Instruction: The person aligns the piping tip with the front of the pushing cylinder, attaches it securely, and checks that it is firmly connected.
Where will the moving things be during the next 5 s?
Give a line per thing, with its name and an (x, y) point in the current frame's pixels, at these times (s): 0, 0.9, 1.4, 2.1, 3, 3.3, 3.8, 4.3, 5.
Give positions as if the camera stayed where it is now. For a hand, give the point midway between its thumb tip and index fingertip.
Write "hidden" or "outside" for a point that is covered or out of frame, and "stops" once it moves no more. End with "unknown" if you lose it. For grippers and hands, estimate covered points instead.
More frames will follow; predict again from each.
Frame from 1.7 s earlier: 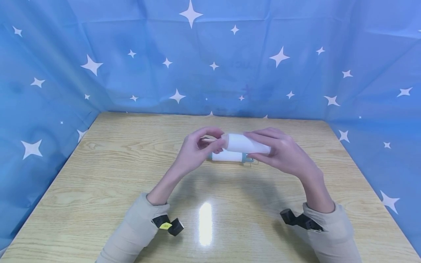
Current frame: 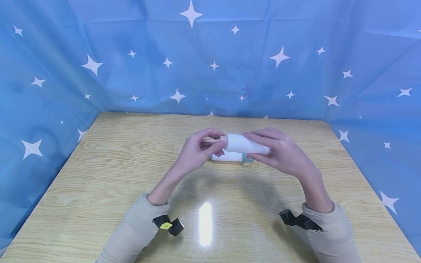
white and pink piping syringe cylinder: (249, 145) (247, 147) (248, 144) (247, 145) (246, 144) (241, 140) (234, 135) (230, 134) (229, 135)
long pink piping tip: (216, 140) (216, 142) (217, 139) (216, 141) (215, 139) (211, 136) (205, 133) stops
left hand: (231, 141) (230, 144) (230, 141) (229, 142) (228, 141) (224, 137) (217, 133) (213, 131) (211, 132)
right hand: (251, 147) (250, 148) (250, 146) (249, 147) (248, 147) (252, 142) (259, 139) (261, 134) (258, 136)

